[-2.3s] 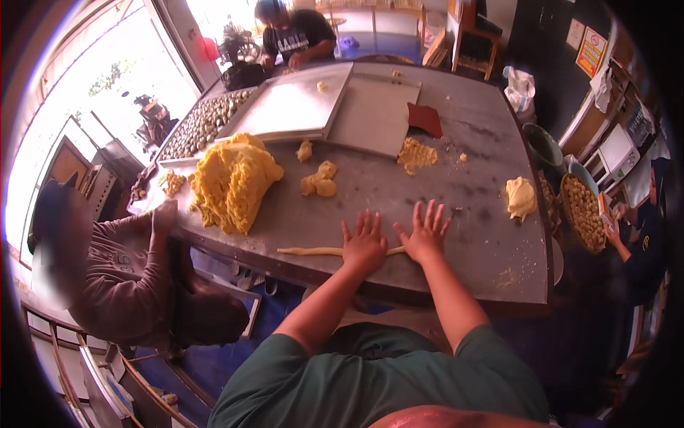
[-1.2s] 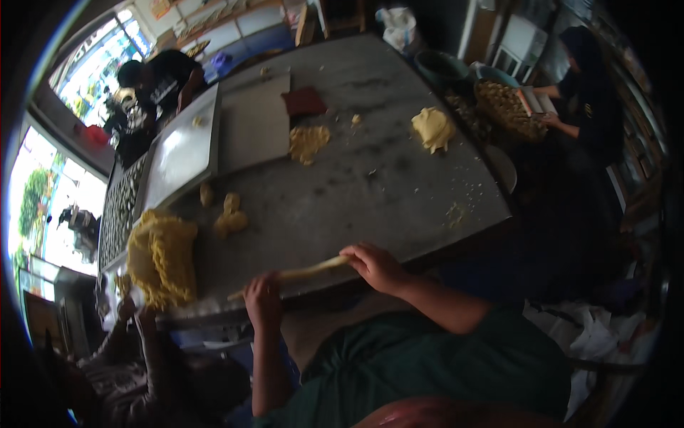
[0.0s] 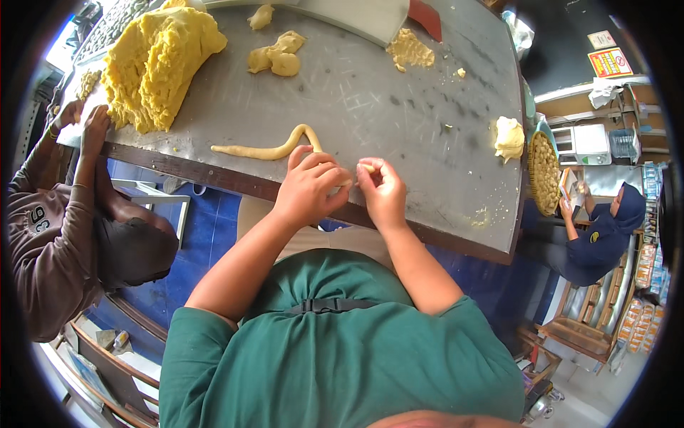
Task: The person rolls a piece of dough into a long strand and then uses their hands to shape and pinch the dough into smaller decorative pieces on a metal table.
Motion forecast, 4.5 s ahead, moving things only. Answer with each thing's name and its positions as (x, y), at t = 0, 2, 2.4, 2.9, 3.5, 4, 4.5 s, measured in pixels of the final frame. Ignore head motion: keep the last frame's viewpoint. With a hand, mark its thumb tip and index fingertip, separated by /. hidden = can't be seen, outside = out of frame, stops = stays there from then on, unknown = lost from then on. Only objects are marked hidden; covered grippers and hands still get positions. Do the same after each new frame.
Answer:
long dough strand: (297, 132) (293, 138) (283, 144) (283, 145) (270, 150) stops
small dough piece: (368, 168) (352, 73) stops
left hand: (344, 187)/(344, 178) (344, 174)/(340, 168) (336, 171)/(340, 149) (338, 166)/(334, 161) (343, 169)/(339, 161) (333, 167)/(335, 150) (336, 171)/(334, 166)
right hand: (359, 165)/(359, 160) (345, 81)/(348, 73) (333, 158)/(337, 159) (341, 156)/(341, 151) (346, 81)/(350, 82) (338, 156)/(340, 153) (342, 154)/(343, 149)

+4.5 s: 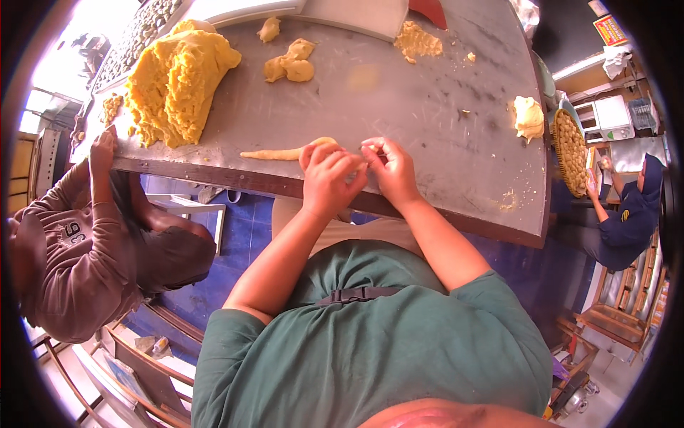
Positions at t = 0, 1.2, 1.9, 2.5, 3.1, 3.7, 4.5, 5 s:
right hand: (367, 149)/(367, 144) (368, 146)/(367, 140) (360, 99)/(358, 87) (378, 52)/(398, 48) (377, 47)/(381, 42) (385, 58)/(388, 50) (362, 154)/(363, 146) (359, 100)/(358, 92)

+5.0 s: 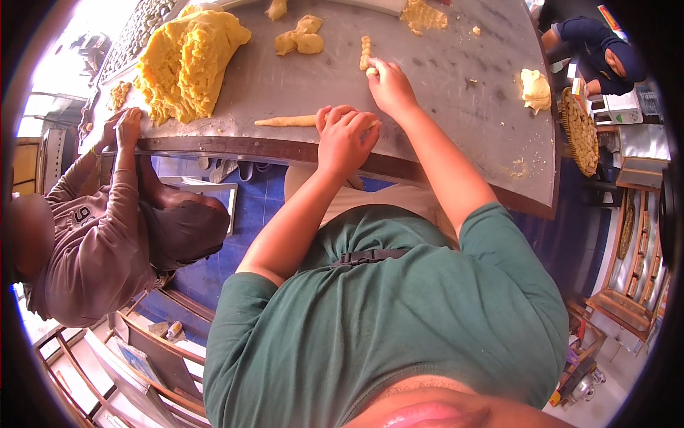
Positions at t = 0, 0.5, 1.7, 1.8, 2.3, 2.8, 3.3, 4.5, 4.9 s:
long dough strand: (311, 121) (308, 122) (307, 123) (309, 123) (303, 125) (310, 124) (306, 128) (285, 125) (291, 124)
left hand: (375, 126)/(371, 122) (374, 128)/(371, 121) (374, 128)/(372, 123) (375, 126)/(372, 120) (367, 122)/(364, 113) (366, 127)/(366, 119) (370, 134)/(371, 128) (348, 116)/(342, 109) (349, 121)/(346, 109)
right hand: (366, 72)/(365, 64) (354, 52)/(370, 37) (371, 102)/(370, 96) (369, 88)/(365, 81) (363, 109)/(365, 103) (372, 121)/(373, 112) (361, 101)/(364, 98) (359, 87)/(360, 76) (352, 113)/(355, 109)

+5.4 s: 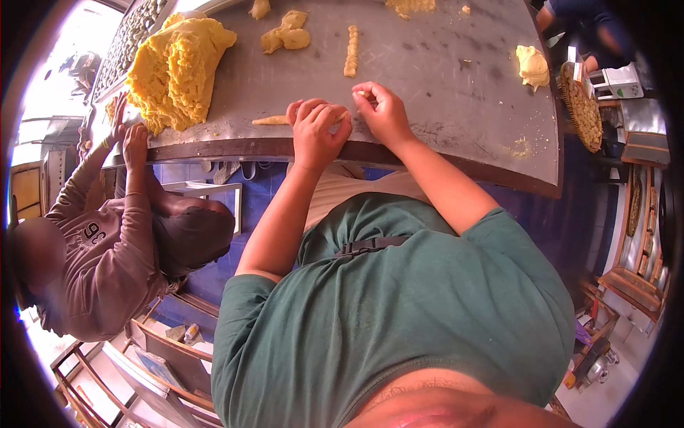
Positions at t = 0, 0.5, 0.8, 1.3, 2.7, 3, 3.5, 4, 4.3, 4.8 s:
small dough piece: hidden hidden hidden hidden (360, 106) (377, 28) (366, 29) stops
left hand: (348, 116)/(345, 110) (352, 110)/(348, 103) (347, 111)/(345, 97) (348, 116)/(347, 110) (354, 123)/(350, 117) (359, 113)/(354, 109) (356, 112)/(350, 98) (350, 106)/(347, 94) (350, 113)/(348, 105) (357, 113)/(352, 109)
right hand: (356, 97)/(355, 91) (359, 81)/(353, 72) (345, 108)/(347, 104) (353, 101)/(352, 95) (360, 105)/(361, 101) (374, 37)/(374, 32) (360, 81)/(362, 78) (351, 100)/(351, 91) (356, 103)/(358, 97) (371, 39)/(371, 33)

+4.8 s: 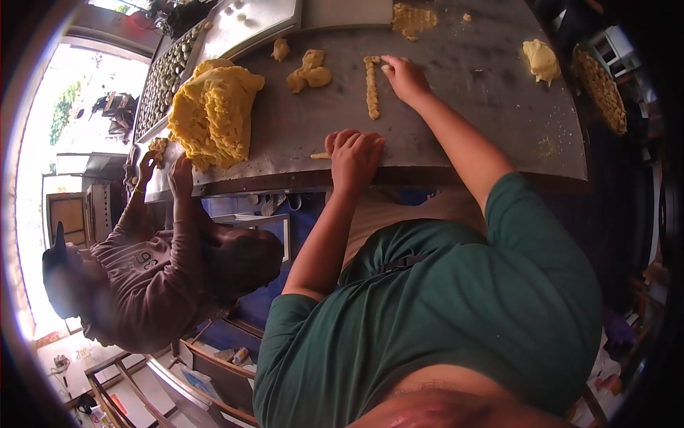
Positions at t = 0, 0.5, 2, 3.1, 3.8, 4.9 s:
right hand: (379, 69)/(378, 63) (373, 137)/(369, 123) (380, 124)/(381, 116) (378, 81)/(380, 78) (375, 131)/(378, 131) (375, 86)/(374, 82)

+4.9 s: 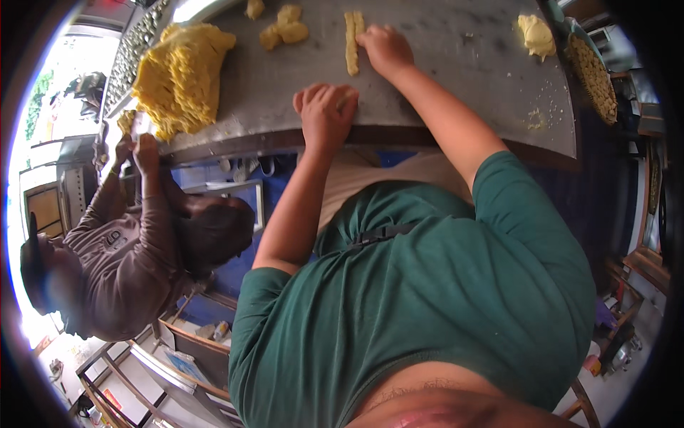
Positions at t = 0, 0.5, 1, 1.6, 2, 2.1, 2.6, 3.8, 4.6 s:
left hand: (358, 95)/(352, 90) (358, 95)/(353, 84) (362, 101)/(357, 95) (361, 101)/(357, 80) (361, 103)/(355, 95) (368, 106)/(362, 101) (362, 96)/(356, 93) (364, 105)/(362, 101) (362, 101)/(357, 87)
right hand: (367, 40)/(365, 36) (356, 83)/(359, 80) (365, 71)/(365, 62) (361, 94)/(367, 89) (361, 93)/(361, 89) (366, 92)/(366, 88) (374, 57)/(370, 50) (370, 80)/(367, 73) (363, 91)/(363, 85)

